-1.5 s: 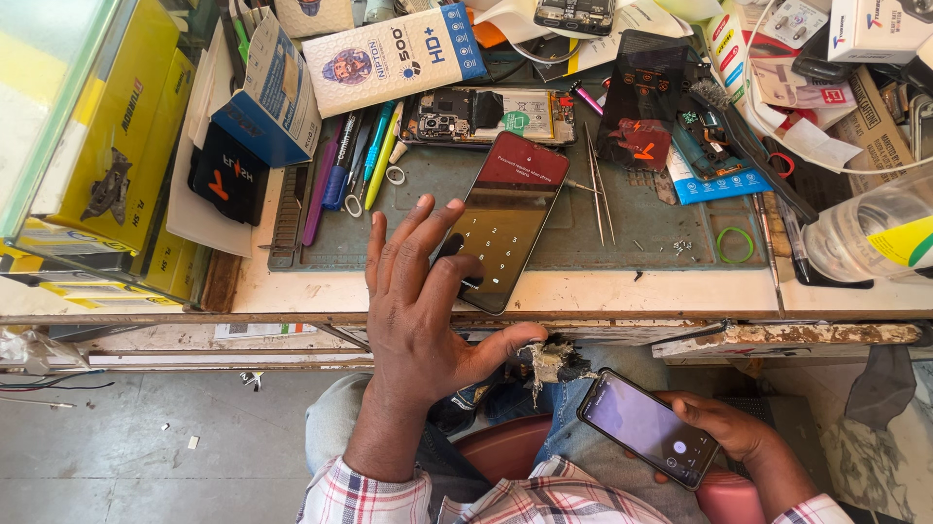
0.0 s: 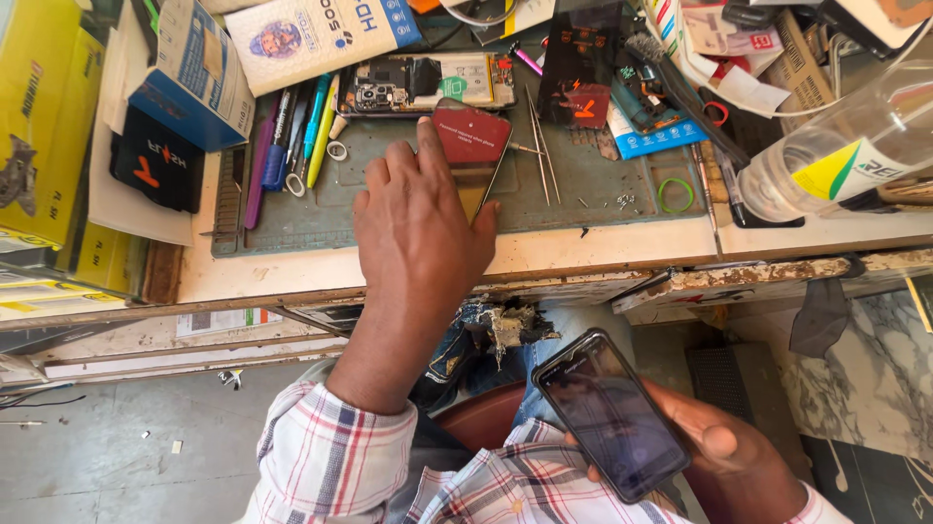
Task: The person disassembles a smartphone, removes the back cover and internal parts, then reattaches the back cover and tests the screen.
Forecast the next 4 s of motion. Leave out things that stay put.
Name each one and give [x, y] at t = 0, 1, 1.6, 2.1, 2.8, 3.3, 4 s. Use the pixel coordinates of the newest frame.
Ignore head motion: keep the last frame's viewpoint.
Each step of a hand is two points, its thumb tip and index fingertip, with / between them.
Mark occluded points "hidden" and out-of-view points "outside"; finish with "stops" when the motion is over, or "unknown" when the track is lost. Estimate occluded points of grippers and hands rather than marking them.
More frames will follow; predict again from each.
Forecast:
white Realme smartphone: [459, 178] [416, 140] [413, 136] [414, 142] [408, 141] stops
black smartphone in a case: [609, 415] [549, 282] [541, 365] [595, 407] [594, 428] [586, 421] [589, 417]
left hand: [495, 204]/[419, 114] [356, 141]/[427, 104] [350, 148]/[444, 82] [350, 152]/[444, 85] [348, 152]/[438, 87] stops
right hand: [730, 427]/[585, 375] [778, 355]/[507, 232] [715, 451]/[503, 329] outside/[545, 383] outside/[553, 371] outside/[546, 385] outside/[547, 367]

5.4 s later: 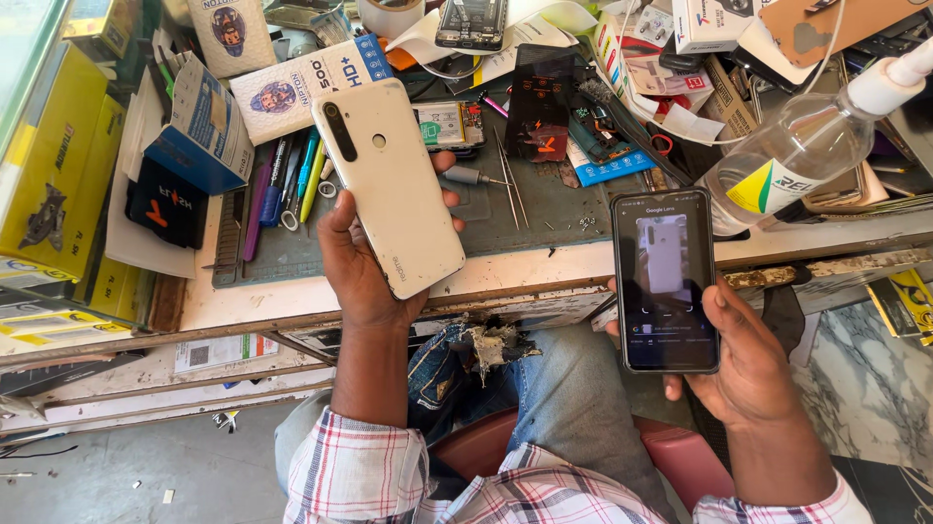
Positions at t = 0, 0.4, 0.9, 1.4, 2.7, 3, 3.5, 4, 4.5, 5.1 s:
white Realme smartphone: [389, 186] [390, 183] [397, 187] [391, 191] [393, 217] stops
black smartphone in a case: [665, 281] [635, 304] [613, 420] [609, 410] [601, 402] stops
left hand: [341, 193]/[404, 140] [342, 189]/[404, 137] [348, 196]/[412, 149] [342, 195]/[411, 158] [328, 208]/[397, 185] stops
right hand: [722, 289]/[649, 266] [687, 317]/[631, 275] [654, 411]/[616, 397] [626, 409]/[628, 371] [632, 433]/[621, 425] [638, 410]/[620, 389] [641, 408]/[624, 393] stops

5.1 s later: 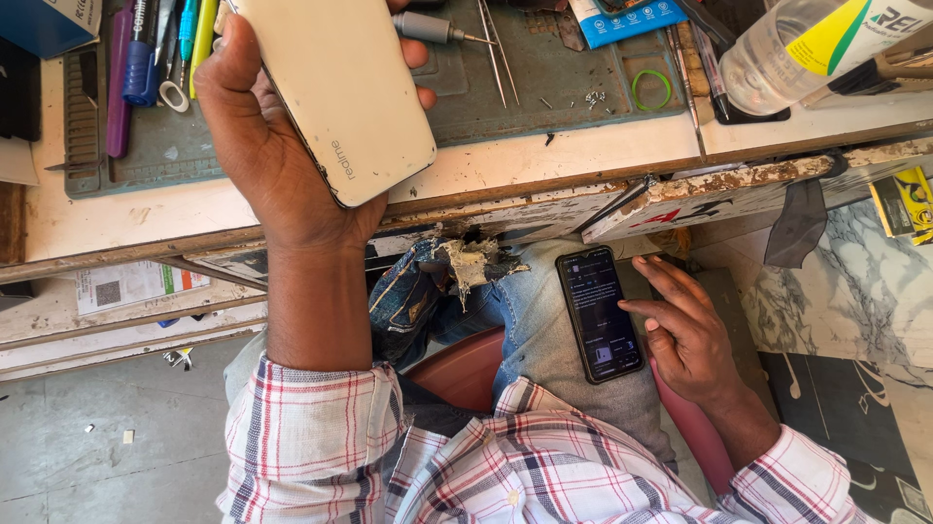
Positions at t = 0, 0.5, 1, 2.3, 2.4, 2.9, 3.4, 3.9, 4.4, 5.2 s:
left hand: [225, 54]/[334, 16] [224, 46]/[339, 11] [227, 51]/[337, 22] [220, 50]/[330, 32] [221, 49]/[332, 30] [221, 51]/[334, 35] [227, 47]/[342, 35] [227, 51]/[339, 35] [230, 52]/[341, 30] [231, 52]/[346, 33]
right hand: [647, 316]/[623, 307] [646, 316]/[623, 307] [644, 316]/[621, 307] [637, 325]/[617, 322] [635, 324]/[617, 323] [638, 314]/[617, 305] [612, 362]/[602, 293] [615, 366]/[606, 281] [621, 348]/[606, 283] [625, 338]/[609, 293]

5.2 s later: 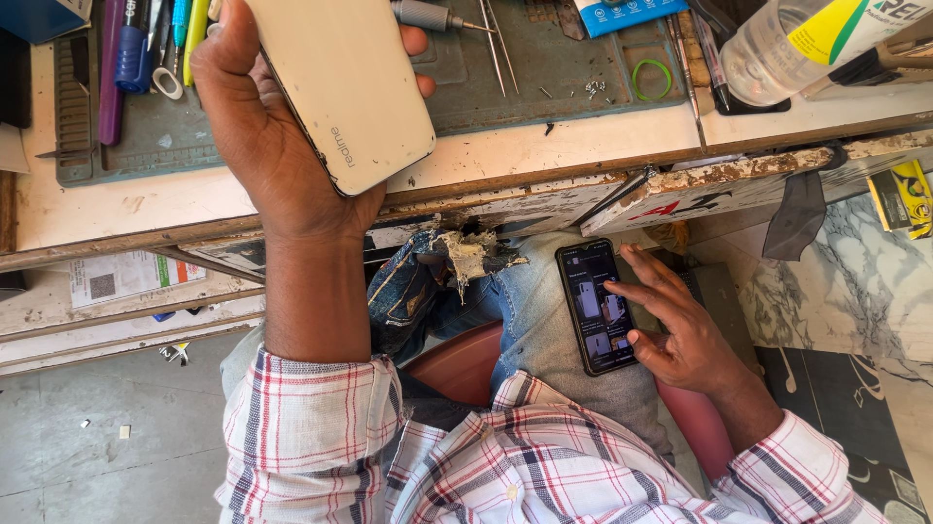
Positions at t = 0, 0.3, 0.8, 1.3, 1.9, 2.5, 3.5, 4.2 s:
right hand: [625, 332]/[610, 287] [626, 332]/[609, 289] [628, 320]/[607, 305] [634, 310]/[617, 297] [632, 311]/[609, 291] [634, 315]/[612, 294] [639, 305]/[621, 286] [629, 305]/[611, 294]

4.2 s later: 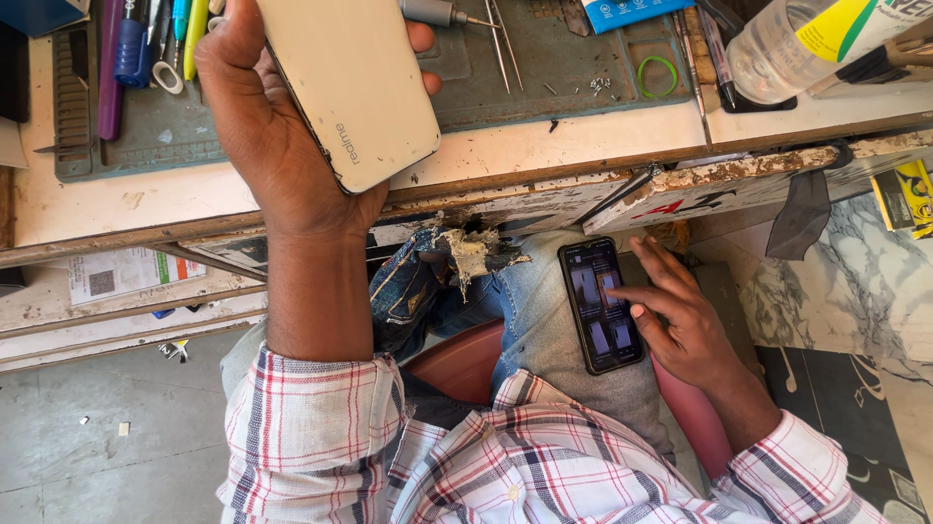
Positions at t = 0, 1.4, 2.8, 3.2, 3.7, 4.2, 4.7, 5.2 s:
white Realme smartphone: [341, 57] [336, 55] [333, 57] [335, 58] [336, 58] [338, 59] [325, 36] [327, 37]
left hand: [222, 30]/[340, 15] [220, 24]/[333, 10] [214, 32]/[334, 20] [214, 32]/[334, 20] [216, 38]/[332, 22] [226, 36]/[334, 18] [227, 11]/outside [229, 9]/outside
right hand: [630, 305]/[612, 294] [631, 308]/[622, 276] [616, 322]/[622, 256] [603, 358]/[605, 270] [604, 354]/[609, 268] [608, 338]/[610, 269] stops

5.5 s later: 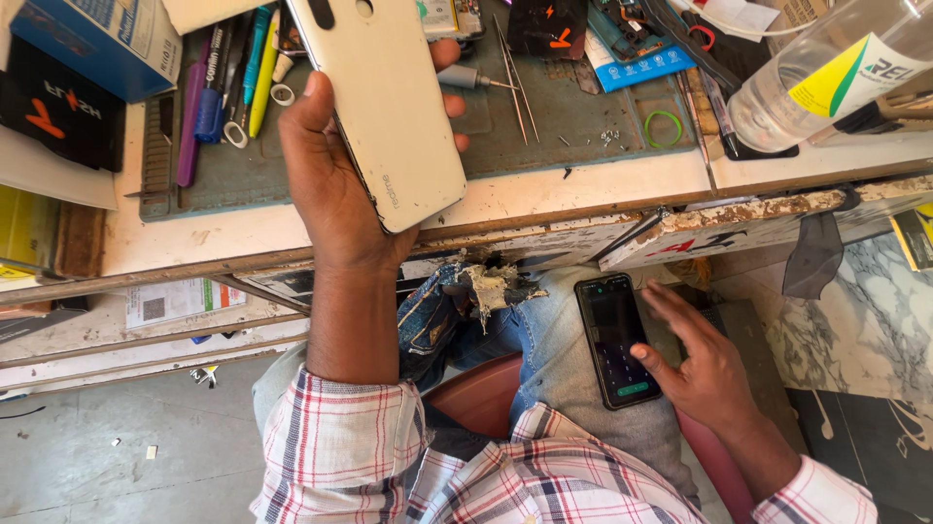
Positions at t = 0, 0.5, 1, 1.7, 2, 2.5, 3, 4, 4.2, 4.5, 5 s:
white Realme smartphone: [379, 102] [385, 95] [387, 79] [384, 79] [389, 82] [396, 94] [393, 100] [395, 99] [394, 99] [392, 104] [388, 97]
black smartphone in a case: [620, 341] [619, 341] [621, 339] [641, 354] [665, 386] [573, 391] [592, 367] [833, 312] [906, 301] [918, 302] [672, 382]
left hand: [305, 83]/[402, 39] [320, 82]/[408, 29] [327, 79]/[411, 23] [323, 76]/[405, 19] [333, 78]/[407, 26] [336, 81]/[422, 38] [331, 84]/[416, 41] [337, 89]/[410, 30] [335, 89]/[403, 28] [335, 92]/[402, 30] [338, 85]/[411, 37]
right hand: [632, 353]/[649, 291] [591, 378]/[648, 288] [591, 389]/[644, 287] [644, 420]/[661, 286] [679, 502]/[621, 353] [563, 420]/[538, 376] [608, 377]/[583, 330] [875, 316]/[835, 279] outside/[907, 275] outside/[916, 277] [697, 380]/[653, 324]

